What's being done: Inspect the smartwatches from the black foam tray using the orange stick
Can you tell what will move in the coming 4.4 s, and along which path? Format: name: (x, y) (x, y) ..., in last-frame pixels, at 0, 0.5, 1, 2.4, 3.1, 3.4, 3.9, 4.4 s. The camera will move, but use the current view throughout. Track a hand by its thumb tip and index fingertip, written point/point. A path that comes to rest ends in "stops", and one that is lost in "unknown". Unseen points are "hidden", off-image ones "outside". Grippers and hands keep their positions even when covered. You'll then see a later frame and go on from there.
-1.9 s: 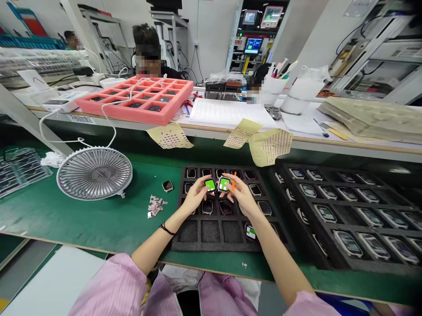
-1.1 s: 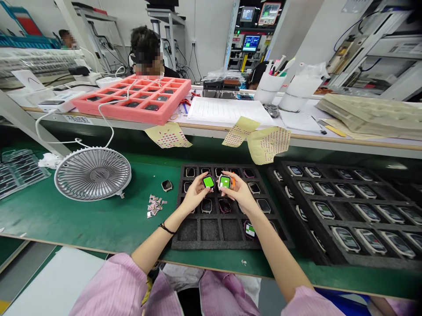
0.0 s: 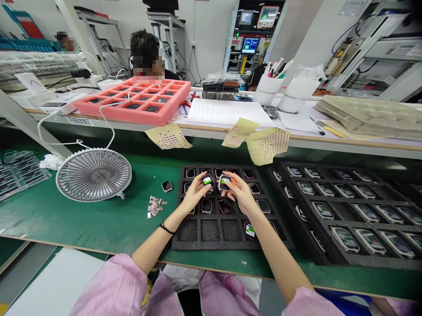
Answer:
orange stick: (233, 181) (222, 186) (225, 189) (252, 194) (249, 195) (249, 195) (245, 196) (238, 185)
purple smartwatch: (207, 181) (211, 191) (213, 195) (212, 193) stops
silver smartwatch: (225, 182) (216, 189) (216, 193) (217, 191) stops
left hand: (210, 186)/(208, 172) (210, 196)/(217, 184) (215, 202)/(219, 186) (213, 200)/(216, 184) stops
right hand: (225, 182)/(222, 173) (214, 190)/(210, 180) (218, 195)/(211, 182) (251, 190)/(234, 197) (245, 190)/(230, 197) (245, 191)/(229, 197) (241, 191)/(226, 199) (231, 185)/(231, 191)

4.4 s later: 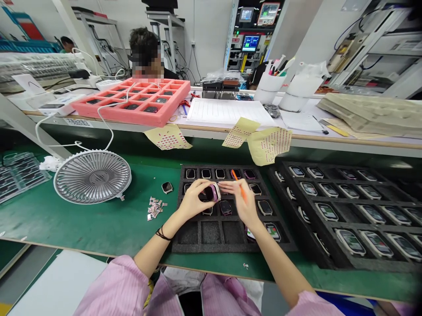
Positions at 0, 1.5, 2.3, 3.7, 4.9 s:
orange stick: (239, 186) (232, 193) (297, 235) (259, 202) (239, 185)
purple smartwatch: (214, 192) (203, 190) (189, 231) (180, 230) (180, 230)
silver smartwatch: (218, 191) (219, 201) (203, 231) stops
purple smartwatch: (251, 233) (251, 233) (251, 233) (224, 190) (210, 187)
silver smartwatch: (272, 232) (272, 232) (276, 235) (250, 208) (227, 191)
left hand: (214, 200)/(216, 185) (208, 200)/(202, 184) (195, 238)/(196, 215) (232, 202)/(226, 185) (211, 184)/(212, 177)
right hand: (231, 187)/(232, 192) (219, 194)/(231, 204) (275, 228)/(278, 234) (245, 208)/(241, 196) (228, 189)/(224, 184)

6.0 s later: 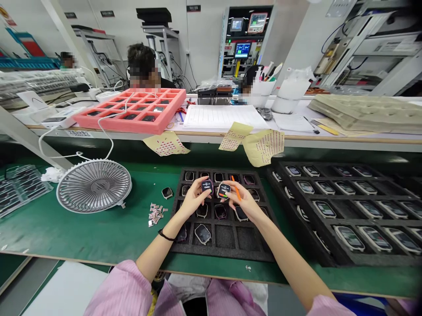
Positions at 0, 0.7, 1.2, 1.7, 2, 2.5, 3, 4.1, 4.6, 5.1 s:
left hand: (212, 190)/(209, 177) (208, 187)/(210, 179) (208, 187)/(210, 181) (212, 191)/(210, 179) (212, 190)/(209, 180) (206, 185)/(209, 182) (209, 188)/(208, 180) (211, 187)/(208, 187) (211, 190)/(212, 179) (212, 189)/(211, 180)

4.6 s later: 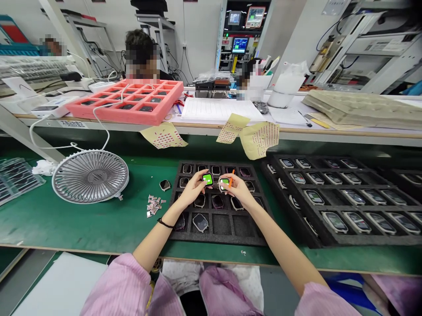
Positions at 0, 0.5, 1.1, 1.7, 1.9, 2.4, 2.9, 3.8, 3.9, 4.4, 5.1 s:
orange stick: (231, 179) (230, 179) (230, 178) (226, 181) (225, 182) (222, 185) (224, 187) (254, 177) (251, 183) (250, 186) (247, 187)
purple smartwatch: (207, 179) (205, 180) (205, 181) (206, 180) (210, 186) (211, 190) stops
silver smartwatch: (224, 183) (221, 183) (220, 181) (221, 181) (219, 185) stops
left hand: (208, 181)/(209, 171) (209, 180)/(208, 172) (207, 178)/(207, 172) (213, 188)/(209, 172) (215, 193)/(214, 179) (214, 196)/(217, 183) (214, 197)/(219, 183) (215, 196)/(216, 180) stops
right hand: (219, 185)/(221, 179) (219, 185)/(218, 177) (222, 180)/(217, 174) (224, 178)/(218, 174) (221, 180)/(214, 177) (215, 188)/(210, 179) (217, 192)/(212, 181) (247, 174)/(236, 169) (255, 177)/(238, 178) (249, 181)/(234, 187) (244, 182)/(230, 190)

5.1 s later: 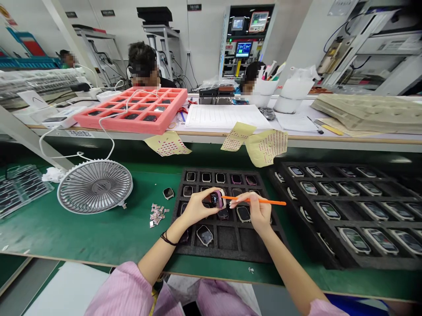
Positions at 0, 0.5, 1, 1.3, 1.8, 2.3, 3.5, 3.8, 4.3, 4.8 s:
orange stick: (254, 200) (253, 200) (240, 196) (239, 197) (244, 194) (251, 198) (237, 229) (147, 198) stops
purple smartwatch: (218, 199) (217, 200) (218, 199) (214, 198) (213, 191) (210, 196) hidden hidden hidden (226, 236)
silver smartwatch: (222, 198) (222, 198) (222, 198) (222, 195) (226, 194) (233, 199) (253, 242) stops
left hand: (219, 207)/(222, 190) (219, 208)/(221, 191) (220, 206)/(220, 190) (224, 206)/(219, 186) (220, 200)/(214, 184) (219, 206)/(213, 190) (230, 242)/(224, 256) (149, 207)/(149, 215) (186, 182)/(188, 178) (190, 181)/(195, 171)
right hand: (251, 194)/(236, 202) (248, 194)/(234, 202) (228, 195)/(236, 200) (223, 198)/(235, 200) (231, 192)/(240, 198) (236, 194)/(248, 202) (229, 239)/(218, 227) (210, 236)/(201, 217) (204, 258)/(197, 248) (203, 255)/(199, 253)

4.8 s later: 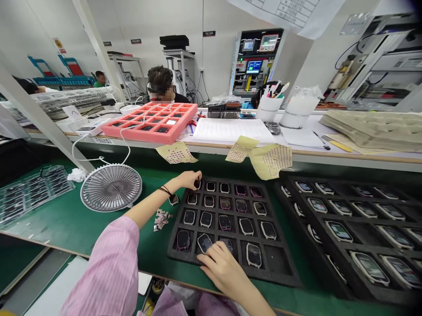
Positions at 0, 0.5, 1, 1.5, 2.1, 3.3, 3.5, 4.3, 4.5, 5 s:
silver smartwatch: (197, 183) (210, 179) (229, 210) (231, 212) (232, 205) hidden hidden (240, 185) (234, 182) hidden
silver smartwatch: (211, 186) (212, 185) (232, 212) (234, 214) (235, 206) hidden hidden (241, 185) (236, 183) hidden
silver smartwatch: (225, 188) (225, 188) (225, 188) (225, 188) (225, 188) (225, 188) (227, 183) (244, 187) (240, 184) hidden
left hand: (195, 189)/(201, 180) (216, 188)/(217, 179) (230, 209)/(237, 203) (231, 209)/(238, 208) (231, 196)/(236, 197) (223, 191)/(233, 184) (227, 191)/(233, 182) (240, 193)/(247, 186) (241, 194)/(244, 181) (199, 229)/(210, 212)
right hand: (202, 264)/(198, 261) (208, 260)/(204, 255) (240, 222)/(235, 212) (237, 224)/(237, 210) (235, 217)/(242, 200) (227, 237)/(222, 224) (228, 237)/(221, 225) (233, 233)/(226, 225) (253, 209)/(251, 198) (194, 218)/(197, 206)

